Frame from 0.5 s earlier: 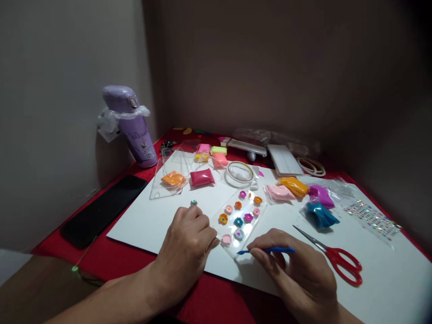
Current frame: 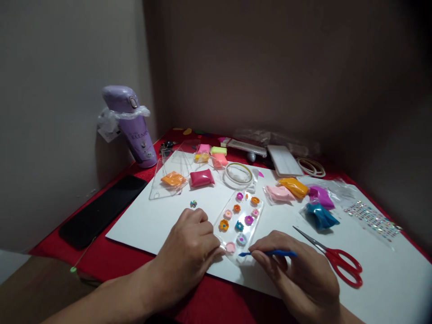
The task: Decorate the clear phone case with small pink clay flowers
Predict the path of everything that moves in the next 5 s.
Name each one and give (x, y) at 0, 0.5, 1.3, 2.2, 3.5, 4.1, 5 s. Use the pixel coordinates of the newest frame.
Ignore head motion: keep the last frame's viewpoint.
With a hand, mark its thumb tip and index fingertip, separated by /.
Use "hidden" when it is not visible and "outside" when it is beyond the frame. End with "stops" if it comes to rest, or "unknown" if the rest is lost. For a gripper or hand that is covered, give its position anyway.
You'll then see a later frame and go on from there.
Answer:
blue sculpting tool: (268, 254) (275, 255) (273, 265) (276, 278) (271, 290) (271, 279) (284, 273)
left hand: (223, 243)/(214, 255) (224, 187)/(234, 187) (214, 235)/(226, 243) (223, 251)/(213, 258) (222, 259)/(239, 261) (222, 260)/(236, 261) (222, 258)/(232, 263)
right hand: (258, 255)/(257, 259) (263, 253)/(263, 258) (258, 260)/(257, 259) (260, 268)/(258, 279) (252, 278)/(250, 285) (255, 266)/(252, 274) (269, 266)/(263, 268)

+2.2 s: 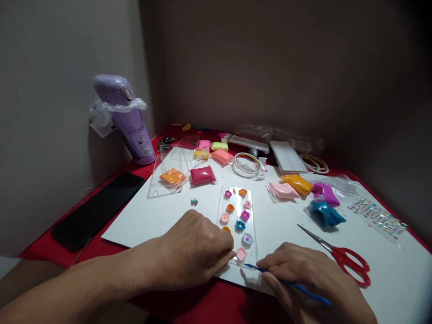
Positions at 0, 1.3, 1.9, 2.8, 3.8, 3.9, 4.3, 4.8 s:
blue sculpting tool: (287, 283) (282, 296) (281, 284) (294, 276) (285, 267) stops
left hand: (227, 252)/(216, 259) (226, 261)/(244, 262) (226, 262)/(241, 262) (226, 260)/(236, 264) (227, 263)/(232, 268) stops
right hand: (268, 271)/(266, 284) (261, 283)/(258, 290) (262, 269)/(260, 278) (276, 268)/(271, 271) (273, 269)/(265, 264) (273, 270)/(263, 265) (274, 270)/(264, 265) (278, 272)/(264, 265)

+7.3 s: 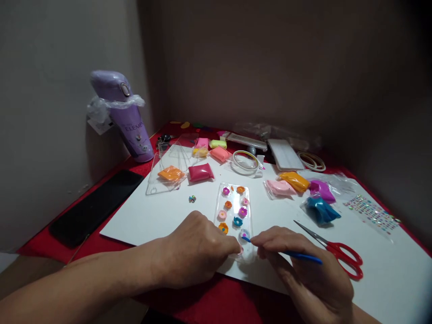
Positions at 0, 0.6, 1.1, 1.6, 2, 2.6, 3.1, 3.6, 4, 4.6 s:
blue sculpting tool: (282, 251) (276, 261) (277, 260) (274, 257) stops
left hand: (215, 248)/(234, 256) (216, 256)/(217, 269) stops
right hand: (273, 256)/(266, 248) (267, 265)/(262, 258) (268, 264)/(261, 257) (267, 263)/(258, 256) (268, 261)/(259, 252) (268, 260)/(255, 255) (268, 260)/(256, 252) stops

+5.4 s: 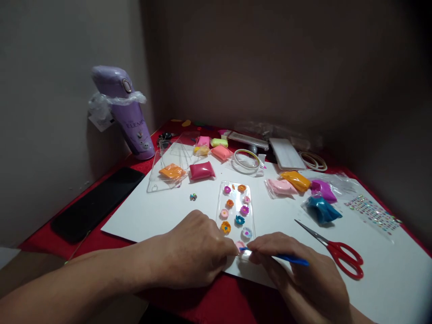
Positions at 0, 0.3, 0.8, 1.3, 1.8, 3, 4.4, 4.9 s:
left hand: (217, 255)/(216, 266) (218, 255)/(218, 265) (220, 259)/(222, 270) (221, 258)/(223, 269) (222, 259)/(227, 271) (219, 250)/(217, 260) (228, 253)/(239, 263) (229, 251)/(245, 258)

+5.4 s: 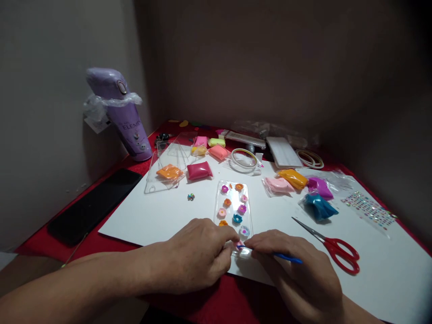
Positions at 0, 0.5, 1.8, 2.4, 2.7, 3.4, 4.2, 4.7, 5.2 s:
blue sculpting tool: (271, 254) (271, 254) (283, 247) (277, 247) (283, 245) (274, 248) (273, 250) (273, 252) (270, 252)
left hand: (227, 250)/(240, 257) (223, 253)/(229, 260) (222, 251)/(225, 255) (224, 251)/(226, 255) (225, 252)/(228, 255) (227, 256)/(238, 256) stops
right hand: (268, 256)/(255, 248) (266, 256)/(254, 249) (272, 249)/(264, 243) (269, 249)/(258, 243) (269, 246)/(262, 240) (264, 248)/(260, 246) (263, 248)/(256, 248) (261, 249)/(255, 250) (259, 251)/(253, 250)

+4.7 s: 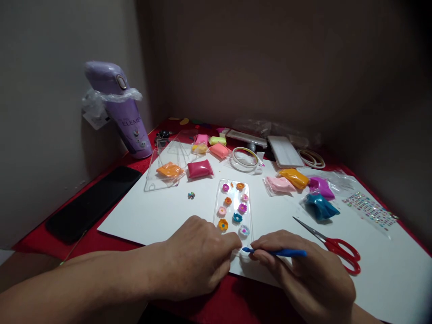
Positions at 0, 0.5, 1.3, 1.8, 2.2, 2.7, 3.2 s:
blue sculpting tool: (275, 252) (271, 252) (274, 256) (271, 257) (271, 263) (283, 261) (275, 250)
right hand: (262, 249)/(256, 249) (260, 251)/(255, 250) (258, 255)/(256, 255) (255, 255)/(251, 254) (255, 260)/(253, 263) (264, 258)/(263, 260) (263, 248)/(255, 247)

